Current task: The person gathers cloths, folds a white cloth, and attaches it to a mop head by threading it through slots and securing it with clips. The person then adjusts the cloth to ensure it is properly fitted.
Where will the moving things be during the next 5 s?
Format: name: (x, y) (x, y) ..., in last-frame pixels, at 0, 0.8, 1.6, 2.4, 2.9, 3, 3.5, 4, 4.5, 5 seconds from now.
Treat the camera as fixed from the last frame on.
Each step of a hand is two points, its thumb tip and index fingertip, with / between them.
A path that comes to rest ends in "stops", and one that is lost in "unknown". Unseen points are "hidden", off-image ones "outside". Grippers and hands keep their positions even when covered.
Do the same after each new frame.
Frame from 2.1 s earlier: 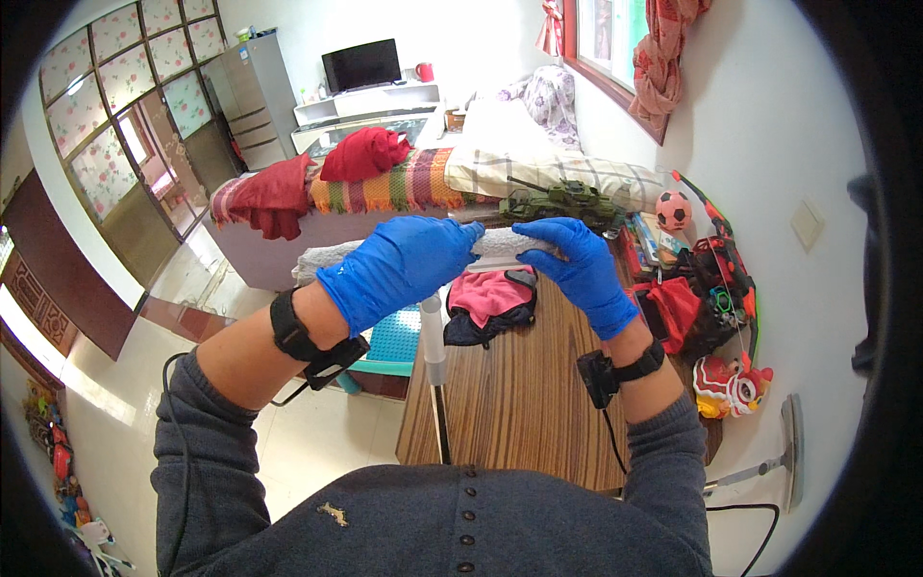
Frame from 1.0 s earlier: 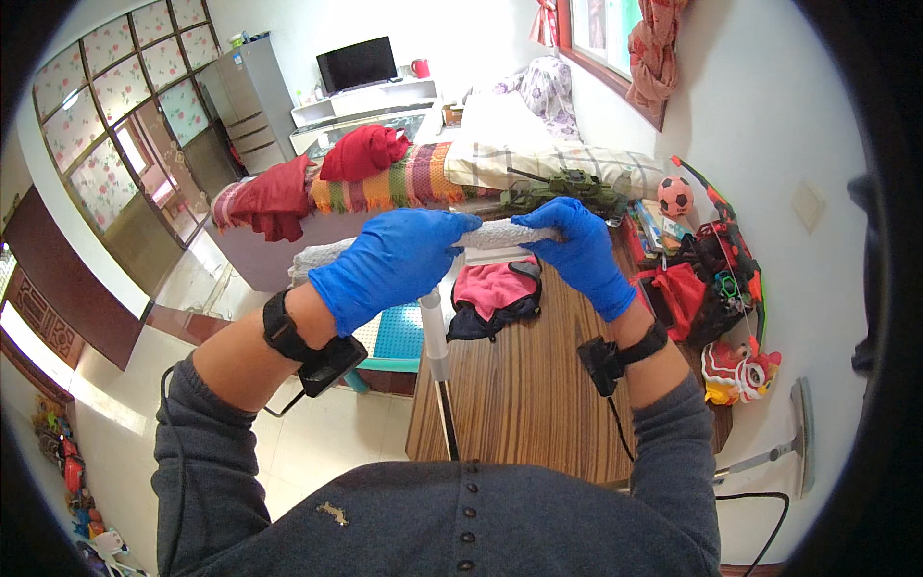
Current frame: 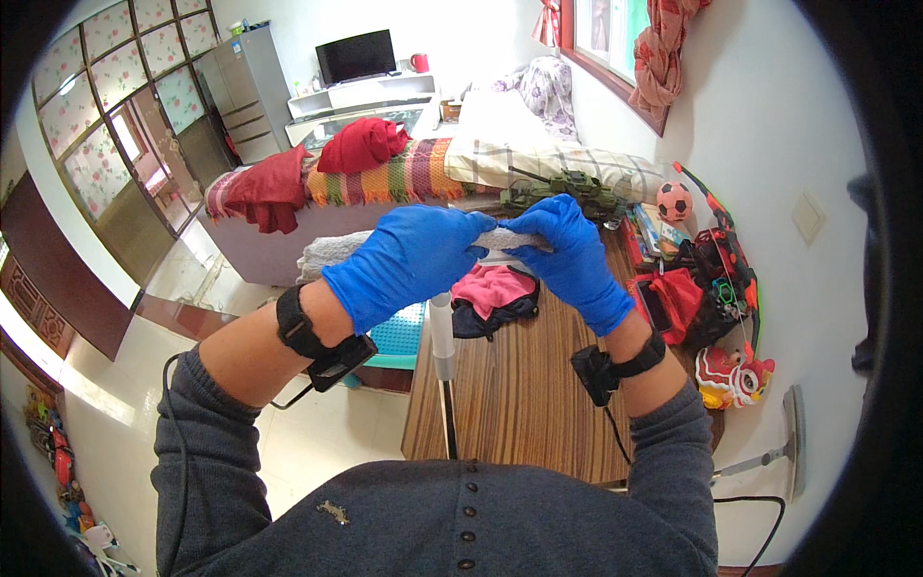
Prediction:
flat mop with white head and metal pole: (440, 301) (439, 301) (440, 298) (437, 296) (437, 301) (437, 301) (433, 306) (431, 296) (417, 301) (412, 300)
white cloth: (490, 238) (493, 238) (492, 237) (491, 237) (492, 239) (492, 239) (488, 240) (451, 244) (373, 252) (378, 243)
left hand: (471, 256)/(489, 225) (468, 255)/(489, 225) (458, 250)/(488, 219) (456, 253)/(485, 220) (478, 259)/(482, 225) (480, 261)/(483, 226) (482, 258)/(477, 238) (420, 281)/(437, 212) (337, 284)/(339, 221) (321, 248)/(333, 236)
right hand: (515, 253)/(515, 224) (554, 255)/(552, 221) (559, 249)/(575, 234) (542, 258)/(560, 237) (544, 256)/(544, 209) (541, 253)/(543, 209) (513, 260)/(514, 225) (497, 285)/(494, 216) (410, 276)/(378, 229) (394, 266)/(382, 227)

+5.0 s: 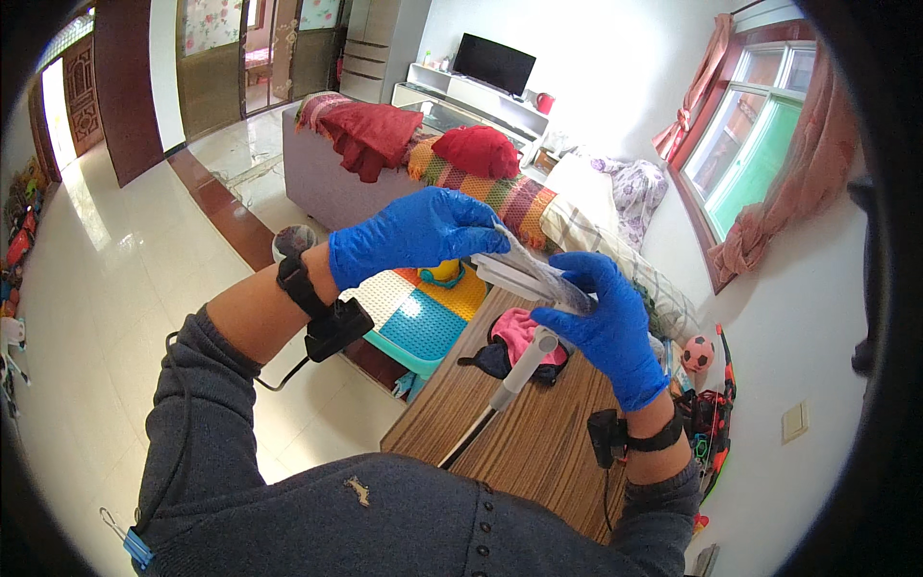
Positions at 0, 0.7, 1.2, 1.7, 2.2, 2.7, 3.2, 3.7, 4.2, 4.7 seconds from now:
white cloth: (545, 276) (526, 277) (527, 266) (525, 267) (529, 268) (526, 274) (520, 275) (539, 277) stops
left hand: (491, 246)/(500, 240) (473, 264)/(502, 252) (510, 286)/(515, 242) (515, 287)/(529, 240) (501, 281)/(524, 241) (490, 270)/(503, 261) (486, 275)/(509, 248) (507, 287)/(531, 251) (478, 266)/(500, 243) (479, 268)/(506, 252)
right hand: (547, 302)/(559, 266) (542, 305)/(547, 285) (540, 289)/(550, 274) (541, 295)/(549, 271) (541, 293)/(548, 271) (540, 304)/(544, 282) (535, 316)/(529, 297) (547, 303)/(559, 275) (552, 297)/(565, 278) (565, 306)/(568, 290)

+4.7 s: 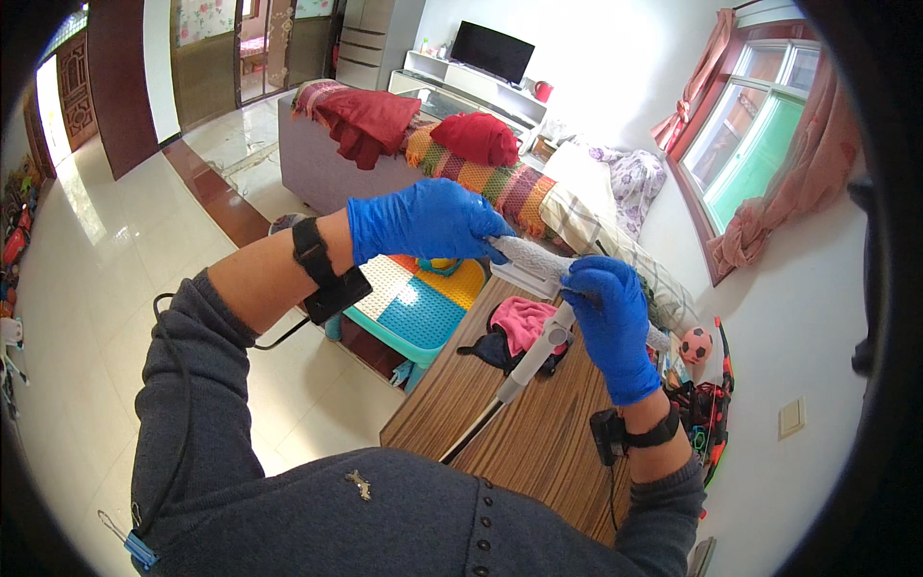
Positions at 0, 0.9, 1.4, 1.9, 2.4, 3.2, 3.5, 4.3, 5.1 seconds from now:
flat mop with white head and metal pole: (560, 323) (555, 329) (552, 332) (552, 335) (558, 360) (603, 453) (615, 457) (629, 367) (637, 359)
white cloth: (545, 265) (556, 273) (549, 277) (553, 278) (563, 299) (673, 418) (683, 445) (619, 306) (667, 318)
left hand: (482, 257)/(510, 241) (479, 255)/(515, 240) (503, 290)/(528, 243) (505, 285)/(531, 248) (517, 352)/(536, 344) (593, 427)/(610, 424) (604, 435)/(614, 435) (595, 431)/(594, 406) (638, 318)/(654, 292)
right hand: (569, 297)/(573, 281) (554, 296)/(578, 271) (542, 299)/(563, 262) (545, 302)/(566, 268) (559, 340)/(580, 302) (702, 425)/(707, 391) (706, 418)/(680, 390) (672, 393)/(682, 359) (682, 350)/(688, 327)

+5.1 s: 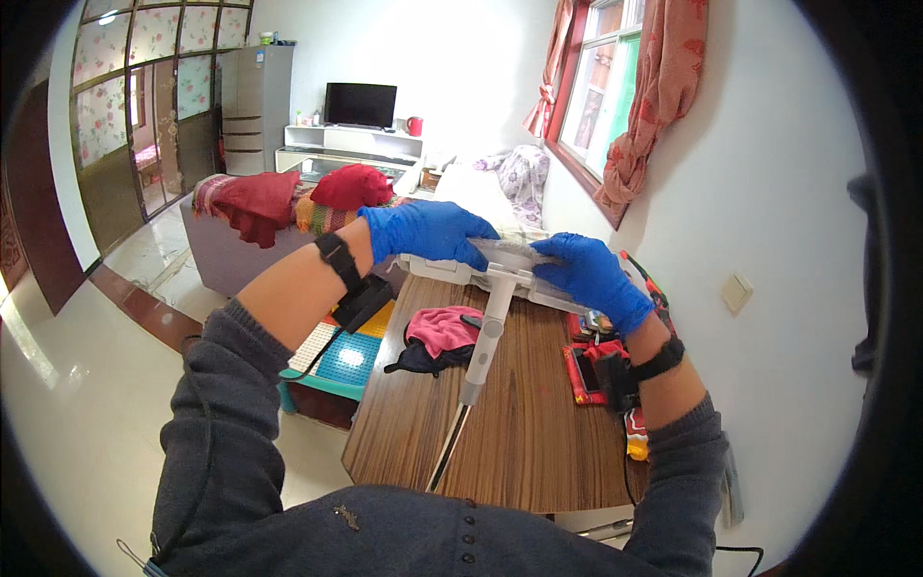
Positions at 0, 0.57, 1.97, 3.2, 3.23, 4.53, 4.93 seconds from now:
flat mop with white head and metal pole: (499, 297) (513, 302) (512, 315) stops
white cloth: (509, 254) (522, 266) (510, 279) (556, 288) (556, 288) (559, 295) (558, 299)
left hand: (480, 264)/(492, 240) (496, 256)/(506, 254) (514, 254)/(531, 238) (555, 301)/(530, 297) (555, 302)/(530, 297) (567, 299)/(527, 300) (562, 310)/(526, 302)
right hand: (538, 272)/(532, 252) (543, 277)/(542, 263) (534, 289)/(538, 276) (593, 298)/(591, 286) (596, 298)/(593, 287) (570, 304)/(586, 306) (571, 313)/(585, 306)

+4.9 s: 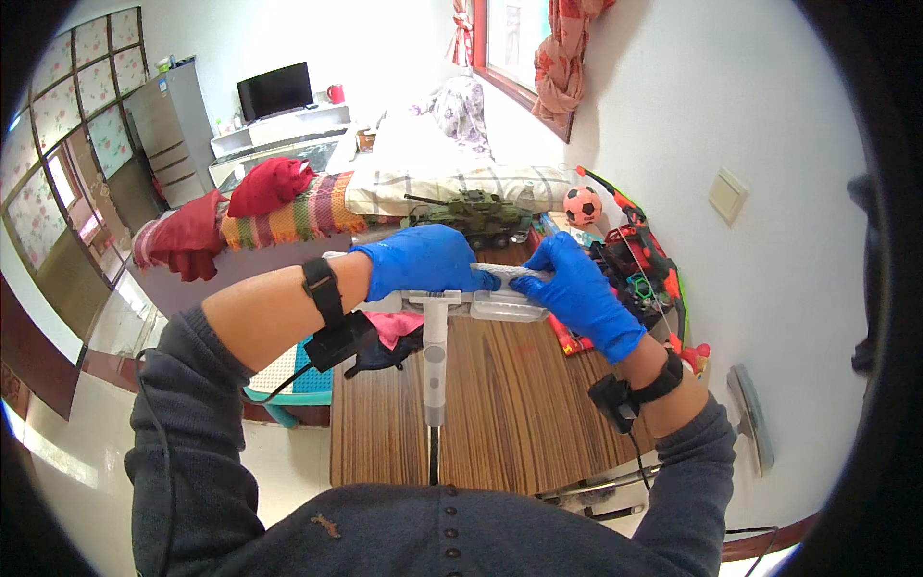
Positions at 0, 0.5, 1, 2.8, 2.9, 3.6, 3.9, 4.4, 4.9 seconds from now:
flat mop with white head and metal pole: (436, 313) (435, 315) (436, 315) (442, 315) (442, 315) (451, 317) (451, 312) stops
white cloth: (493, 270) (497, 272) (497, 273) (499, 273) (498, 273) (489, 270) (456, 271) (434, 266) (400, 259)
left hand: (498, 287)/(454, 282) (499, 288)/(458, 285) (491, 288)/(462, 282) (496, 293)/(462, 287) (501, 293)/(462, 289) (489, 294)/(468, 280) (476, 249)/(479, 247) (372, 285)/(388, 256) (369, 253)/(370, 249)
right hand: (515, 284)/(533, 267) (532, 284)/(537, 280) (542, 282)/(537, 265) (541, 285)/(542, 270) (541, 285)/(543, 271) (497, 286)/(501, 266) (497, 284)/(511, 270) (486, 269)/(481, 247) (412, 257)/(419, 252)

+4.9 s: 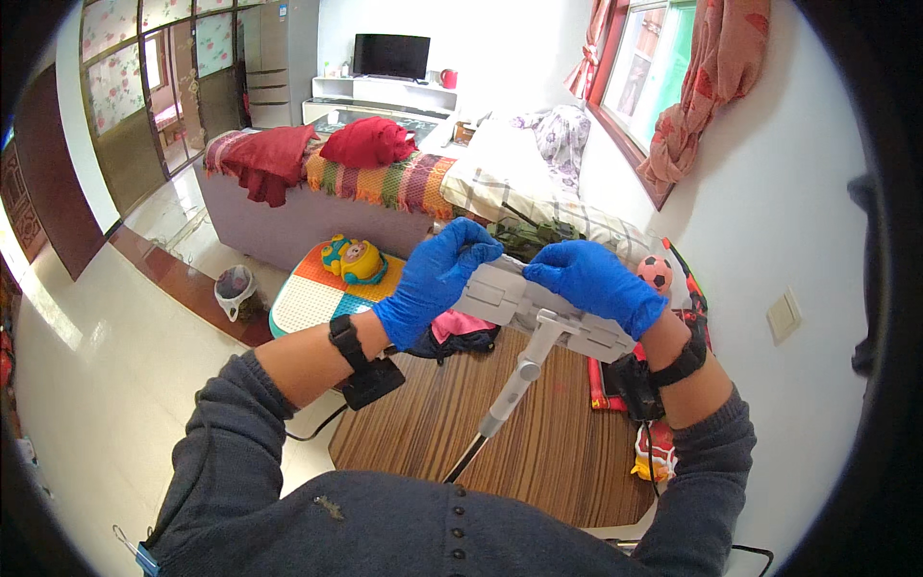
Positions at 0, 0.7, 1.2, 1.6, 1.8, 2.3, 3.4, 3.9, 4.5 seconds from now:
white cloth: (513, 267) (498, 264) (510, 270) (523, 277) (531, 278) (532, 278) (527, 280) (520, 291) (508, 288)
left hand: (486, 250)/(487, 246) (490, 253)/(495, 247) (493, 257)/(500, 252) (501, 280)/(509, 249) (495, 285)/(512, 247) (500, 271)/(509, 257) (490, 244)/(503, 254) (479, 294)/(489, 290) (469, 305)/(484, 298)
right hand: (528, 271)/(531, 268) (504, 284)/(502, 277) (495, 302)/(495, 295) (533, 315)/(535, 298) (553, 307)/(562, 281) (558, 287)/(563, 280) (547, 298)/(545, 287) (542, 314)/(541, 302) (520, 302)/(533, 291)

